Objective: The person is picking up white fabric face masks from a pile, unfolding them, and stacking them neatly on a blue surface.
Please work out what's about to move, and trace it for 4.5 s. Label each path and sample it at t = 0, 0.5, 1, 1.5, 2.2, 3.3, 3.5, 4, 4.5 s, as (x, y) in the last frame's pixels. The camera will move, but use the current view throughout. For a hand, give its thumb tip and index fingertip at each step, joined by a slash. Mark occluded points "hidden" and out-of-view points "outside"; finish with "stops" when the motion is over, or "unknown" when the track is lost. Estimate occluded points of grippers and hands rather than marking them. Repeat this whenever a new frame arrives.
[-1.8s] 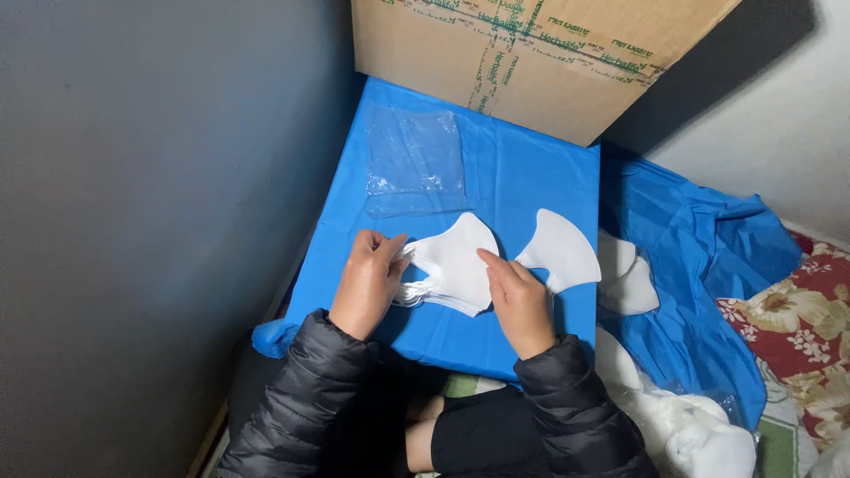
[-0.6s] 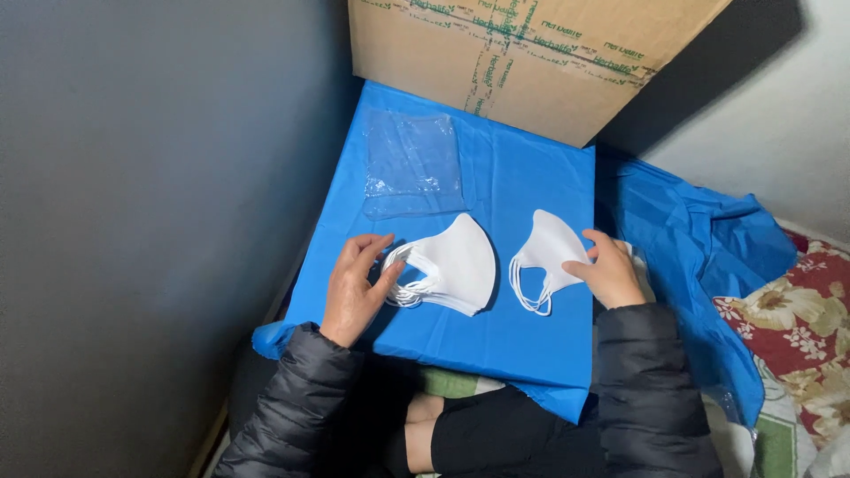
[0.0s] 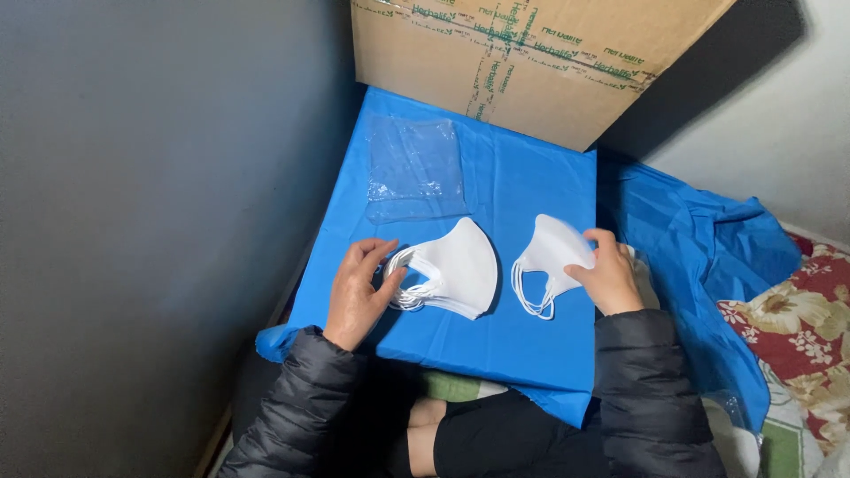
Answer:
white face mask: (558, 251) (557, 248) (554, 246) (551, 249) (506, 250) (463, 266) stops
left hand: (405, 272)/(398, 246) (406, 274)/(398, 246) (406, 274)/(399, 245) (406, 273)/(398, 244) (451, 269)/(447, 233) (413, 268)/(400, 239) (403, 269)/(384, 239) (403, 274)/(391, 244) (421, 278)/(402, 235)
right hand: (566, 269)/(588, 236) (568, 268)/(589, 231) (570, 270)/(586, 230) (571, 260)/(576, 243) (546, 270)/(546, 248) (510, 270)/(504, 250) (561, 255)/(570, 230) (561, 262)/(581, 241) (567, 262)/(578, 255)

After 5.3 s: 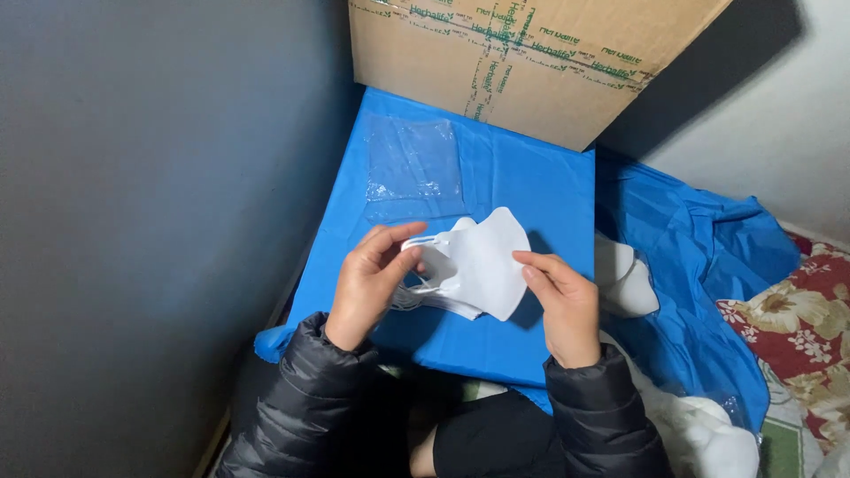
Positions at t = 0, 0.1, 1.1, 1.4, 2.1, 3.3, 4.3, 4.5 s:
neat stack of white face masks: (449, 300) (449, 300) (449, 300) (461, 269) (463, 267) (460, 304) stops
white face mask: (487, 264) (483, 264) (461, 263) hidden hidden hidden hidden hidden
left hand: (419, 250)/(423, 222) (413, 249)/(417, 223) (406, 272)/(408, 249) (447, 241)/(429, 224) (465, 268)/(443, 246) (451, 311)/(453, 273) (437, 308)/(450, 278) (445, 307)/(453, 280)
right hand: (522, 267)/(516, 251) (519, 271)/(513, 256) (497, 268)/(488, 246) (480, 279)/(507, 249) (468, 292)/(496, 254) (468, 331)/(499, 285) (475, 327)/(483, 292) (474, 324)/(501, 285)

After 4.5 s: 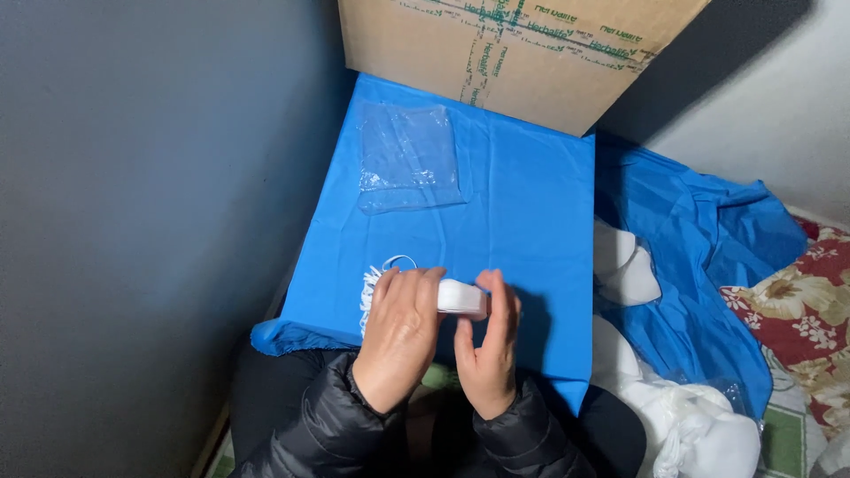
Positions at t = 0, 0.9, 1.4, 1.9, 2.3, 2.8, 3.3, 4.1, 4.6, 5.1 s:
neat stack of white face masks: (452, 297) (450, 301) (434, 292) (438, 302) (448, 295) (441, 286) (440, 289) (429, 286) stops
clear plastic bag: (409, 157) (409, 157) (409, 157) (409, 157) (409, 157) (409, 157) (408, 152) (430, 211) stops
left hand: (439, 299)/(447, 271) (434, 299)/(441, 294) (436, 306)/(423, 283) (439, 316)/(423, 286) (387, 318)/(390, 284) (395, 296)/(382, 266) (386, 187)/(393, 164) (412, 240)/(409, 240) (418, 229)/(424, 223) (416, 250)/(407, 244)
right hand: (469, 316)/(497, 276) (465, 322)/(497, 270) (478, 331)/(505, 266) (448, 316)/(472, 246) (470, 294)/(489, 236) (460, 290)/(479, 240) (462, 290)/(478, 242) (449, 289)/(436, 265) (447, 285)/(435, 262) (445, 284)/(433, 259)

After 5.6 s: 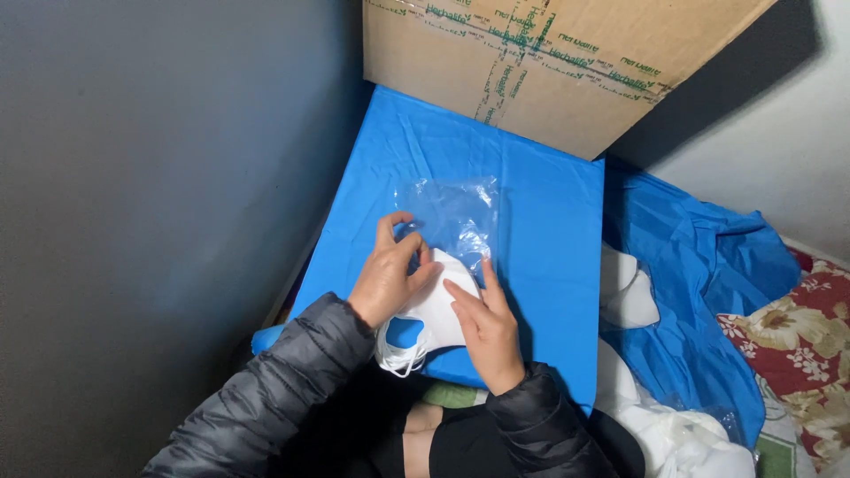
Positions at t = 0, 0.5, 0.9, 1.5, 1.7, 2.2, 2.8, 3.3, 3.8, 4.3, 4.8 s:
neat stack of white face masks: (437, 301) (435, 301) (437, 296) (429, 292) (430, 288) (433, 276) (435, 243) (411, 210) (419, 217) stops
clear plastic bag: (448, 227) (450, 231) (446, 230) (445, 229) (446, 227) (449, 227) (430, 222) (406, 214) (418, 221) stops
left hand: (440, 270)/(423, 266) (438, 281)/(419, 252) (439, 282)/(426, 268) (445, 272)/(434, 272) (440, 266)/(431, 273) (400, 269)/(406, 254) (398, 288)/(409, 235) (399, 279)/(397, 226) (384, 282)/(376, 234) (380, 266)/(378, 267) (414, 286)/(380, 268)
right hand: (458, 306)/(446, 284) (458, 304)/(454, 280) (452, 301)/(450, 271) (467, 308)/(439, 273) (470, 305)/(445, 270) (480, 286)/(440, 258) (456, 262)/(418, 228) (415, 235)/(382, 203) (429, 258)/(407, 215) (432, 282)/(421, 248) (427, 281)/(415, 251)

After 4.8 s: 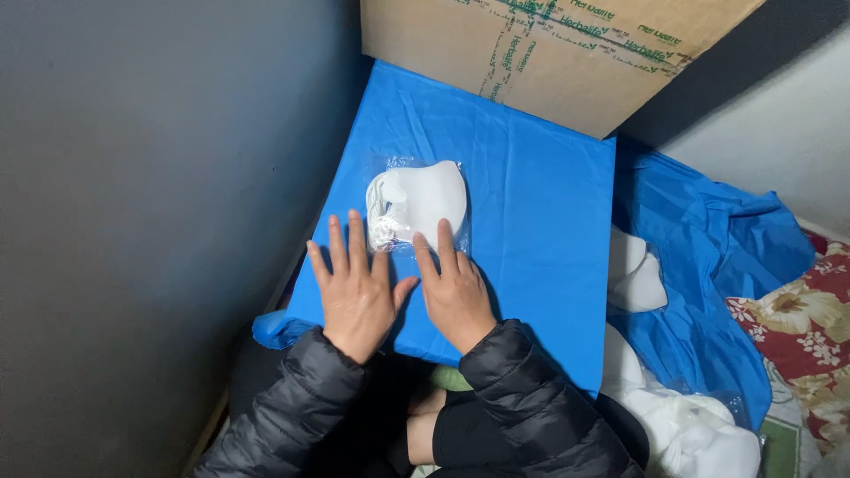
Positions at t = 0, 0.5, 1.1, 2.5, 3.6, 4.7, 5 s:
neat stack of white face masks: (420, 204) (419, 203) (421, 210) (429, 226) (451, 252) (671, 267) (671, 267)
clear plastic bag: (418, 210) (418, 210) (422, 215) (428, 230) (450, 254) (672, 266) (672, 266)
left hand: (416, 273)/(381, 254) (408, 271)/(421, 236) (391, 271)/(381, 254) (397, 289)/(392, 272) (424, 287)/(428, 272) (435, 302)/(440, 272) (439, 304)/(446, 274)
right hand: (430, 268)/(417, 237) (432, 268)/(425, 233) (427, 291)/(424, 259) (468, 282)/(460, 281) (495, 276)/(529, 229) (619, 327)/(632, 314) (619, 324)/(616, 319)

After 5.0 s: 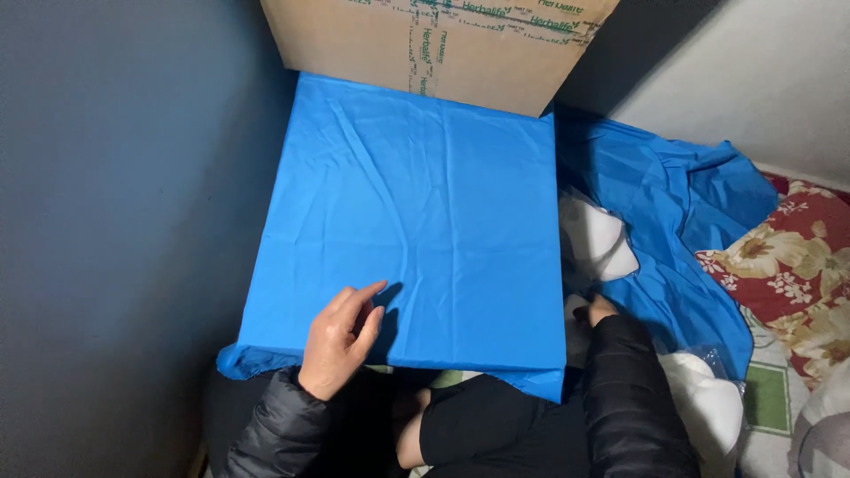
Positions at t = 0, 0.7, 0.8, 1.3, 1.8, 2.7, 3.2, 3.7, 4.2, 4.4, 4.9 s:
loose bundle of white face masks: (576, 323) (644, 310) (647, 299) (465, 282) (434, 284) (487, 269) (503, 245) (520, 233) stops
clear plastic bag: (576, 319) (640, 307) (644, 300) (460, 281) (428, 256) (302, 150) stops
white face mask: hidden hidden hidden hidden hidden hidden hidden (532, 218) (506, 240) (444, 261) (424, 266)
left hand: (380, 312)/(385, 281) (386, 315)/(393, 291) (398, 313)/(405, 287) (419, 270)/(423, 263) (374, 220)/(393, 213) (376, 261)/(365, 222) (382, 292)/(379, 252) (372, 295)/(376, 275) (375, 292)/(373, 258) (405, 293)/(380, 241) (355, 271)/(363, 268)
right hand: (593, 297)/(591, 291) (657, 310)/(676, 285) (668, 304)/(695, 268) (468, 297)/(491, 239) (433, 311)/(450, 261) (508, 278)/(534, 246) (527, 249)/(550, 222) (549, 232)/(567, 207) (546, 260)/(549, 251) (477, 288)/(478, 258) (460, 286)/(449, 268)

